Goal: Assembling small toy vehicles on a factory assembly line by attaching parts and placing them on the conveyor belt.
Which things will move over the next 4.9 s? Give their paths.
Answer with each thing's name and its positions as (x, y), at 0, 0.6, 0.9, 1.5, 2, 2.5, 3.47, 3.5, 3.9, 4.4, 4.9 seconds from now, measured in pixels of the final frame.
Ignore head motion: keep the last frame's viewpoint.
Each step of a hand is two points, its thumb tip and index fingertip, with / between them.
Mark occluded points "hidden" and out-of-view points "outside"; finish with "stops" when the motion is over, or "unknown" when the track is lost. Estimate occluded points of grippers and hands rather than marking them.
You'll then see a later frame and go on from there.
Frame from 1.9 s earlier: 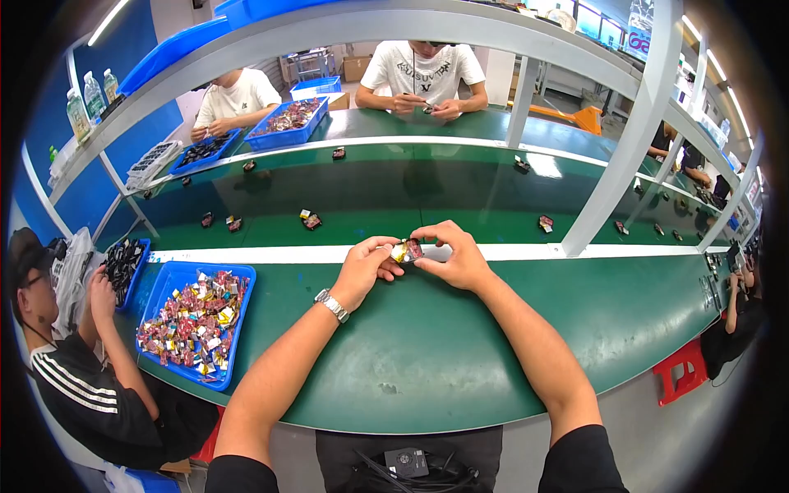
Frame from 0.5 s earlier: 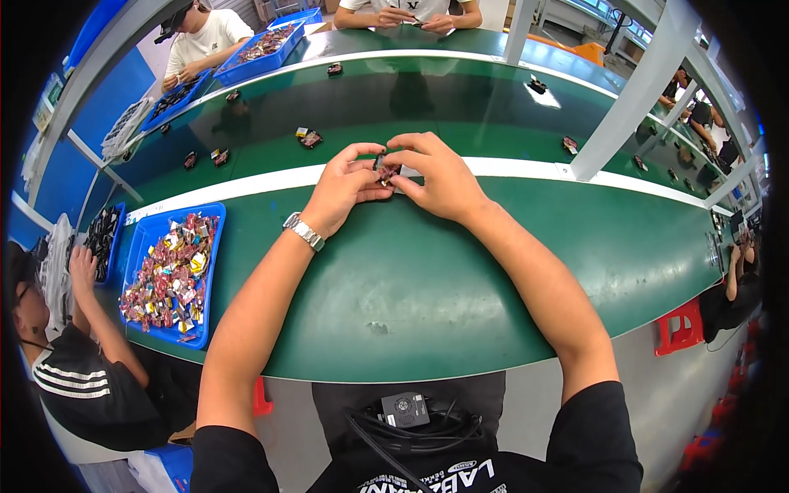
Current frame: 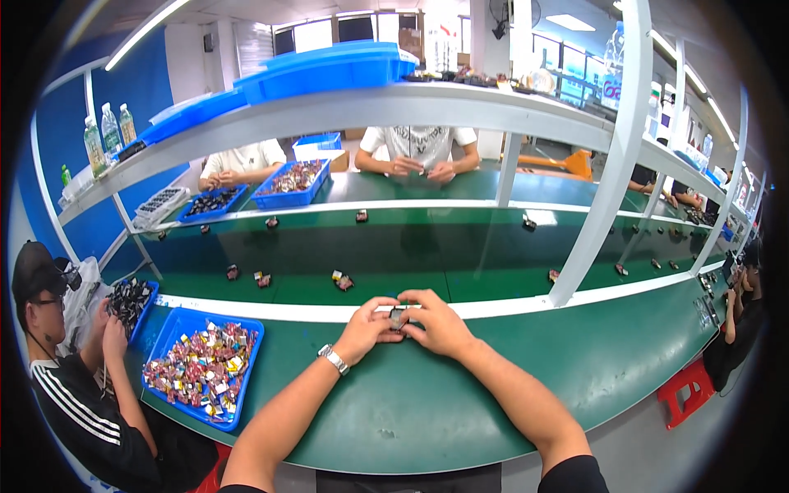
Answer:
black toy chassis with red circuit board: (397, 318) (403, 319) (402, 321) (403, 319) (403, 315) (396, 310) (399, 313) (399, 313) (398, 315) (414, 312) (465, 277)
left hand: (394, 321)/(398, 304) (398, 325)/(404, 305) (397, 324)/(404, 310) (392, 316)/(400, 306) (393, 313)/(399, 302) (390, 309)/(395, 296) (394, 314)/(400, 301) (394, 314)/(400, 301) (395, 315)/(400, 303) (399, 313)/(400, 307) (388, 306)/(388, 295)
right hand: (407, 330)/(406, 321) (406, 324)/(406, 320) (403, 333)/(400, 326) (401, 325)/(399, 318) (403, 321)/(399, 314) (403, 323)/(398, 307) (405, 318)/(403, 309) (405, 318)/(403, 310) (402, 318)/(403, 313) (405, 319)/(407, 305) (464, 271)/(469, 265)

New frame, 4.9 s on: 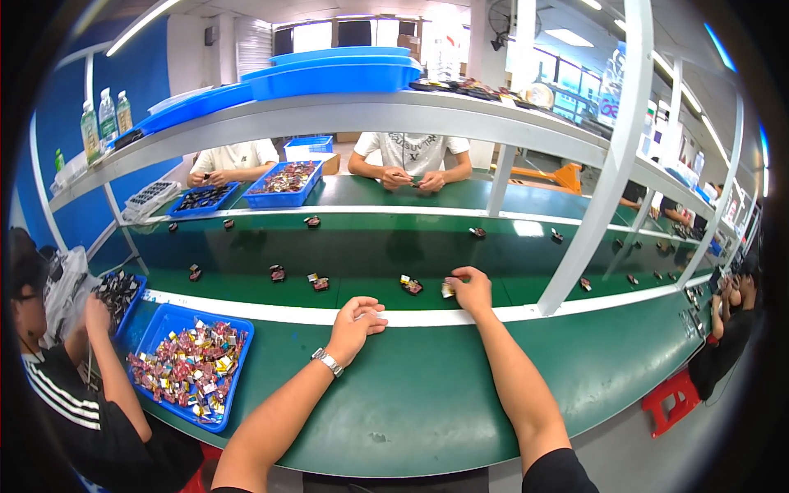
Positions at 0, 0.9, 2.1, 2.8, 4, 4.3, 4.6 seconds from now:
black toy chassis with red circuit board: (452, 287) (559, 260) stops
black toy chassis with red circuit board: (412, 286) (386, 318) (424, 321) (407, 314) stops
left hand: (374, 313)/(375, 302) (373, 305)/(385, 311) (398, 312)/(403, 306) (390, 316)/(395, 309) stops
right hand: (451, 280)/(456, 274) (400, 329)/(402, 298) (410, 321)/(410, 316) (405, 325)/(402, 316) (403, 333)/(400, 327) stops

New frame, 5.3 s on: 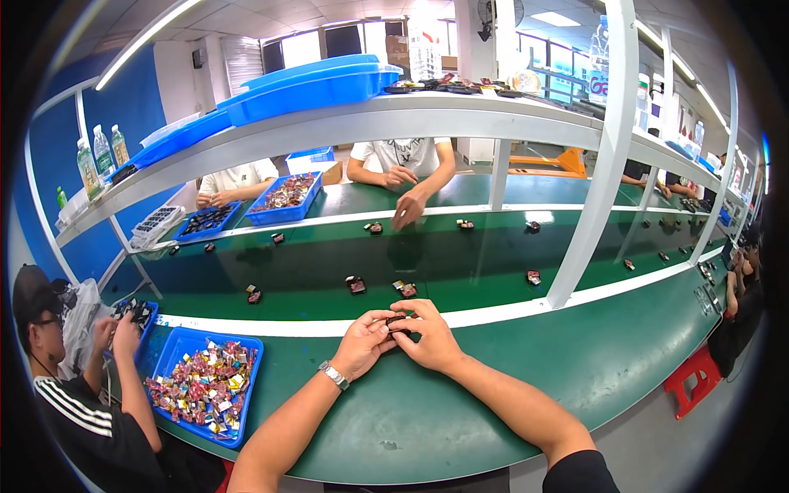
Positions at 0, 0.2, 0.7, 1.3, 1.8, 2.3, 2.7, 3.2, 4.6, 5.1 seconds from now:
black toy chassis with red circuit board: (396, 325) (394, 325) (393, 328) (393, 328) (399, 324) (469, 284) (490, 290) stops
black toy chassis with red circuit board: (407, 290) (407, 290) (407, 290) (407, 290) (407, 290) (407, 290) (436, 289) (379, 338) stops
right hand: (397, 335)/(392, 327) (393, 339)/(387, 326) (398, 332)/(396, 324) (398, 330)/(397, 322) (394, 332)/(395, 320) (472, 284)/(478, 274) (445, 294)/(464, 278) (408, 338)/(401, 308) (402, 331)/(398, 325) (406, 337)/(404, 329)

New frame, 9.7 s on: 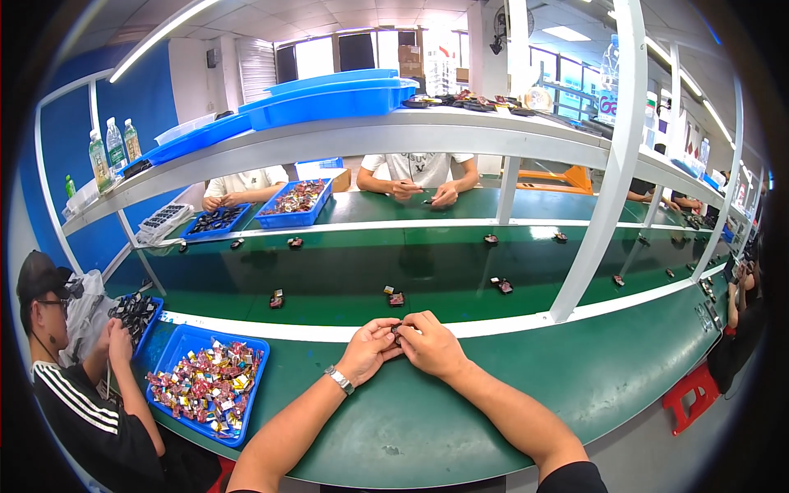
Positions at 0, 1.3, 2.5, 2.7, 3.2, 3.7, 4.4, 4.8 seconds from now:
black toy chassis with red circuit board: (397, 335) (398, 340) (478, 315) (490, 310) stops
black toy chassis with red circuit board: (503, 286) (503, 286) (451, 301) (401, 369) (399, 378) stops
black toy chassis with red circuit board: (394, 297) (394, 297) (394, 297) (394, 297) (437, 298) (377, 356) (381, 349) (384, 350)
left hand: (393, 334)/(397, 322) (384, 333)/(387, 319) (378, 332)/(381, 321) (377, 327)/(379, 317) (381, 330)/(383, 322) (381, 326)/(398, 331) (390, 336)/(398, 329) (391, 337)/(398, 330)
right hand: (404, 339)/(402, 331) (391, 345)/(391, 328) (454, 315)/(462, 294) (406, 378)/(404, 355) (437, 304)/(456, 291) (404, 352)/(399, 325) (404, 347)/(405, 341) (406, 349)/(405, 343)

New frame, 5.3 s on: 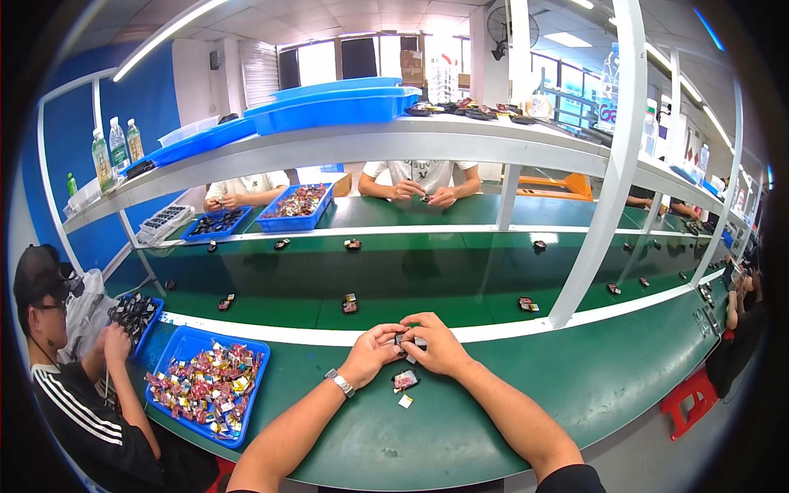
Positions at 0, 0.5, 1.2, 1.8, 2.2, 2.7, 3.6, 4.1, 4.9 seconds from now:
black toy chassis with red circuit board: (404, 341) (402, 339) (401, 341) (399, 341) (399, 340) (396, 340) (396, 341) (459, 301) (476, 302)
black toy chassis with red circuit board: (349, 303) (349, 303) (349, 303) (349, 303) (349, 303) (349, 303) (349, 303) (349, 303) (408, 331)
left hand: (398, 347)/(403, 329) (394, 342)/(398, 327) (391, 340)/(394, 328) (391, 339)/(392, 328) (389, 339)/(390, 327) (390, 339)/(393, 326) (391, 339)/(394, 328) (384, 332)/(386, 318) (368, 328)/(379, 331)
right hand: (407, 346)/(407, 342) (402, 347)/(401, 340) (399, 347)/(396, 340) (398, 347)/(393, 338) (398, 346)/(394, 338) (401, 343)/(401, 335) (399, 343)/(399, 337) (455, 303)/(459, 293) (409, 335)/(417, 313)

